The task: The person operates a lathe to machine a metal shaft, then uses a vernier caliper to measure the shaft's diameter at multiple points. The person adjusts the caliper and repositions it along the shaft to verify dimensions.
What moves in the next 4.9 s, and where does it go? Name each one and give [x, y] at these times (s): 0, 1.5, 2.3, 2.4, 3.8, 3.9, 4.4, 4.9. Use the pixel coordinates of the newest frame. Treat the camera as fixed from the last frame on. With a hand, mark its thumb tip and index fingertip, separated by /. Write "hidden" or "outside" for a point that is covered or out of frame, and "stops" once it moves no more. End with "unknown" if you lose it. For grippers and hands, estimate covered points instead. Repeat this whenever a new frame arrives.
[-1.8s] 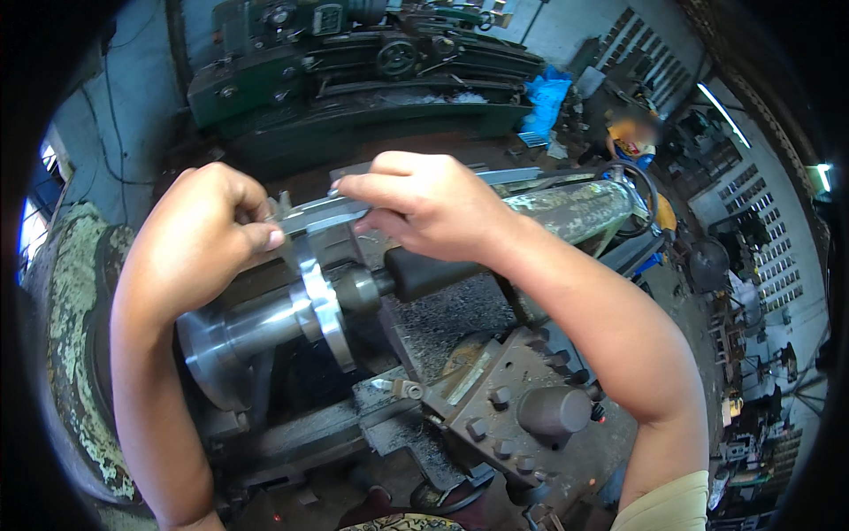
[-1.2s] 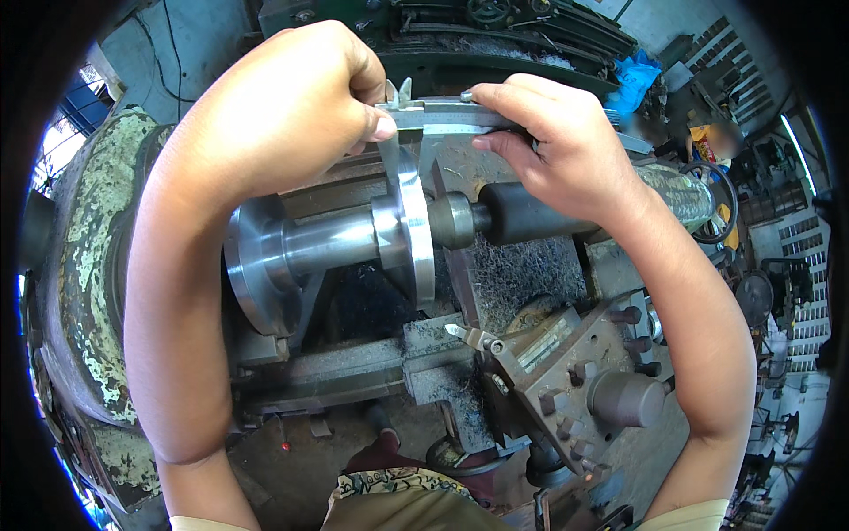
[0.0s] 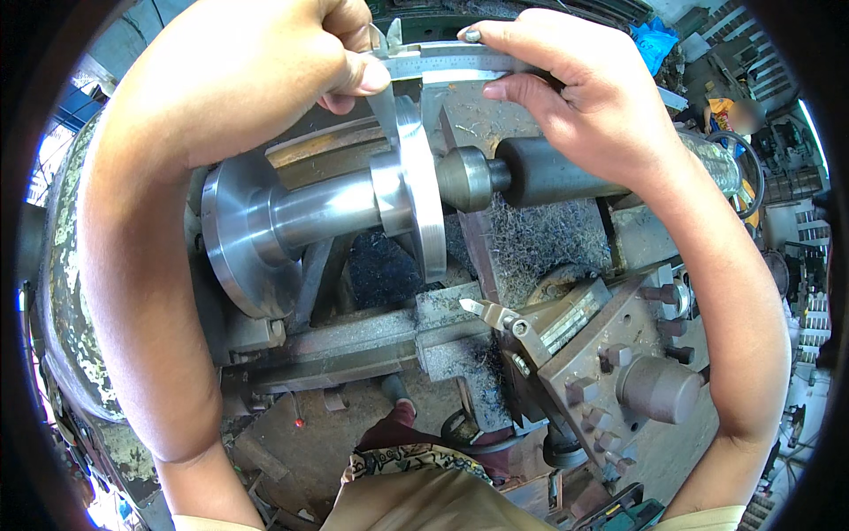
steel vernier caliper: [471, 61] [380, 53] [365, 70] [364, 71] [370, 70] [370, 69] [370, 73] [365, 77]
left hand: [390, 75]/[368, 80] [180, 139]/[184, 121] [179, 160]/[179, 132] [176, 164]/[177, 131] [174, 151]/[176, 111] [175, 151]/[175, 113] [174, 151]/[172, 122] [177, 160]/[182, 129]
right hand: [503, 82]/[474, 36] [509, 73]/[496, 29] [484, 74]/[472, 32] [481, 75]/[468, 32] [473, 80]/[450, 34] [473, 82]/[451, 34] [481, 81]/[450, 29] [486, 82]/[459, 28]

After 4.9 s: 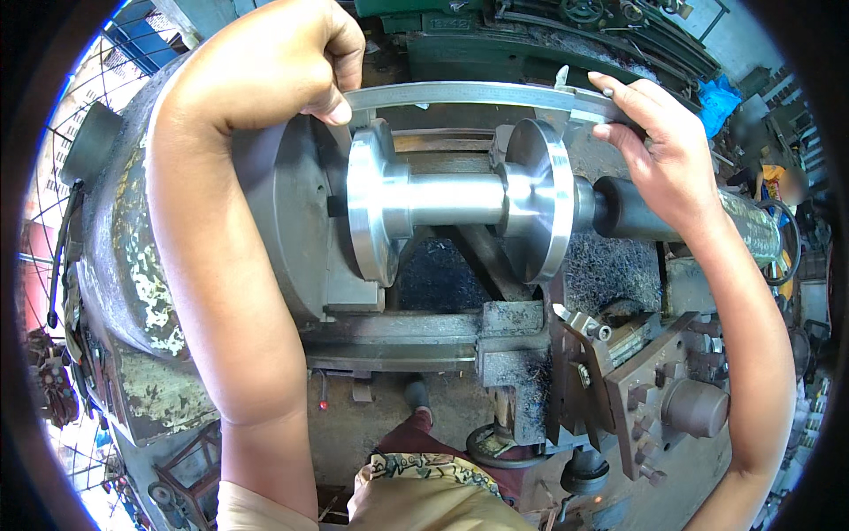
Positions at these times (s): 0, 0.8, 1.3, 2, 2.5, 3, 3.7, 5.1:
steel vernier caliper: [520, 96] [518, 92] [520, 92] [521, 94] [519, 94] [502, 102] [506, 102] [527, 103]
left hand: [315, 109]/[328, 82] [312, 113]/[319, 73] [301, 112]/[308, 73] [289, 118]/[293, 76] [290, 118]/[294, 73] [273, 126]/[283, 88] [319, 126]/[326, 102] [355, 112]/[365, 97]
right hand: [604, 126]/[594, 78] [602, 120]/[591, 77] [612, 123]/[596, 77] [619, 131]/[601, 75] [617, 131]/[598, 76] [598, 126]/[574, 78] [594, 129]/[571, 80] [637, 139]/[592, 85]

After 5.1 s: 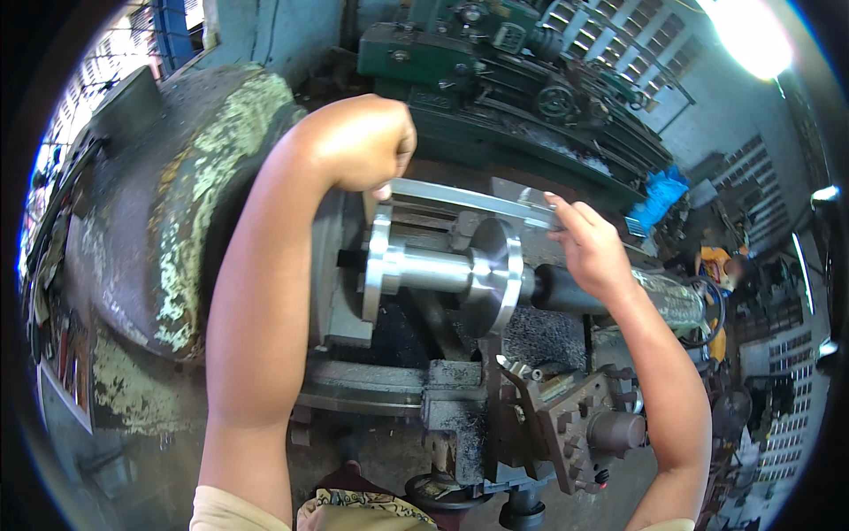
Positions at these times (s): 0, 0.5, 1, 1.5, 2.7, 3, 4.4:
steel vernier caliper: [499, 206] [487, 204] [493, 193] [530, 167] [534, 148] [554, 159] [550, 191]
left hand: [378, 187]/[388, 178] [351, 185]/[364, 171] [348, 175]/[353, 157] [411, 134]/[416, 118] [427, 103]/[412, 100] [469, 122]/[453, 118] [455, 172]/[461, 164]
right hand: [574, 236]/[547, 194] [541, 229]/[538, 191] [547, 225]/[544, 185] [571, 206]/[577, 168] [567, 201]/[583, 170] [572, 201]/[591, 184] [584, 217]/[592, 192]

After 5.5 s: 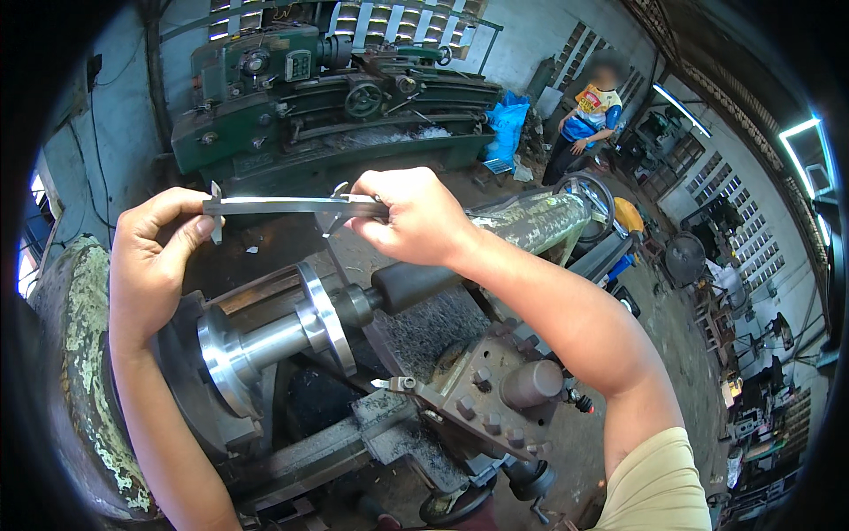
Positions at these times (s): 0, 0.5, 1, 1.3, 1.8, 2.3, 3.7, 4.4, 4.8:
steel vernier caliper: [313, 204] [309, 216] [303, 210] [306, 191] [355, 201] [329, 212] [213, 286] stops
left hand: [208, 220]/[214, 217] [218, 227]/[213, 224] [224, 229]/[213, 218] [219, 208]/[221, 182] [253, 251]/[270, 217] [223, 247]/[235, 231] [187, 308]/[179, 267] [186, 316]/[180, 274] [188, 321]/[184, 277]
right hand: [355, 222]/[362, 204] [351, 230]/[343, 185] [350, 225]/[349, 174] [379, 209]/[369, 163] [407, 203]/[399, 181] [394, 212]/[387, 185] [242, 287]/[229, 265] [237, 292]/[218, 265] [241, 288]/[222, 261]

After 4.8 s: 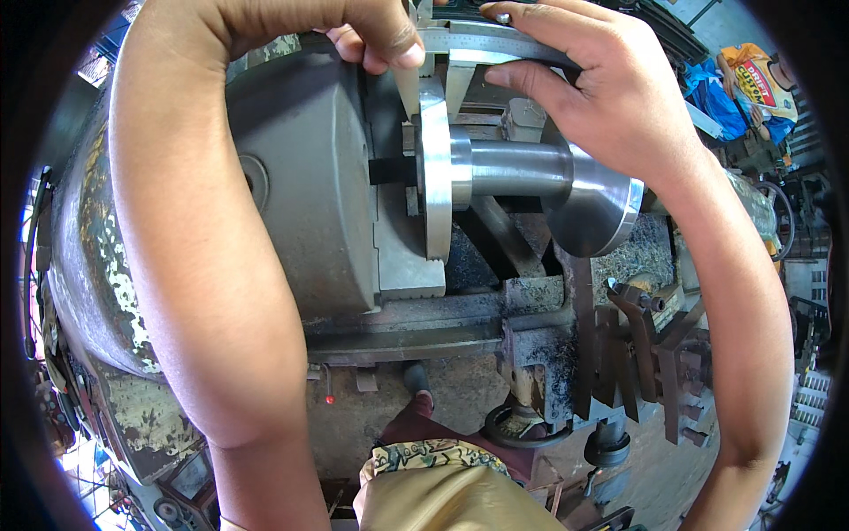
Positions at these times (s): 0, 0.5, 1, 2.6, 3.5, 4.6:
left hand: [420, 64]/[431, 9] [421, 63]/[430, 21] [418, 48]/[426, 1] [420, 53]/outside [403, 37]/outside [410, 54]/outside
right hand: [514, 72]/[501, 23] [535, 75]/[522, 32] [514, 69]/[507, 25] [516, 70]/[505, 30] [502, 67]/[491, 19] [512, 68]/[497, 15]

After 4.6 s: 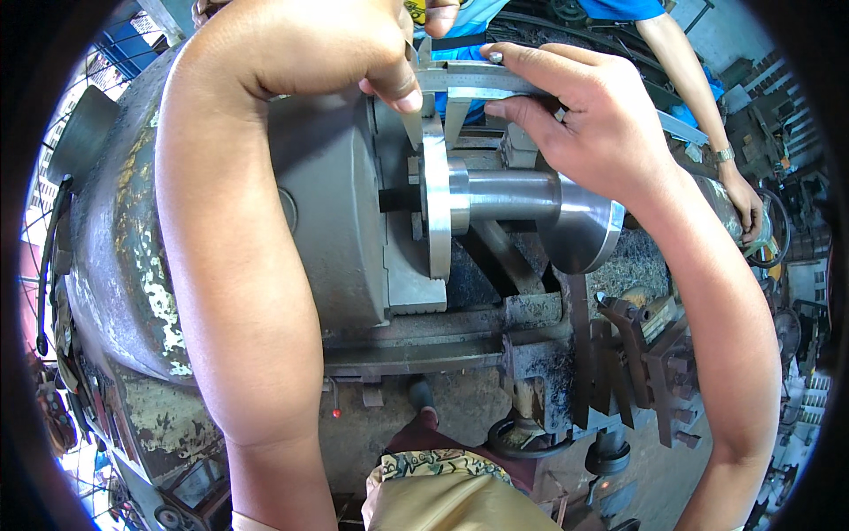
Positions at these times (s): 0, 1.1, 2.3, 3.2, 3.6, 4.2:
steel vernier caliper: [484, 78] [485, 87] [481, 96] [483, 98] [482, 96] [486, 84]
left hand: [414, 101]/[427, 39] [406, 109]/[425, 46] [408, 116]/[428, 55] [394, 107]/[432, 45] [396, 104]/[429, 39] [410, 98]/[436, 34]
right hand: [505, 103]/[490, 55] [499, 110]/[489, 60] [496, 118]/[492, 79] [493, 117]/[486, 77] [493, 118]/[490, 89] [500, 110]/[489, 60]

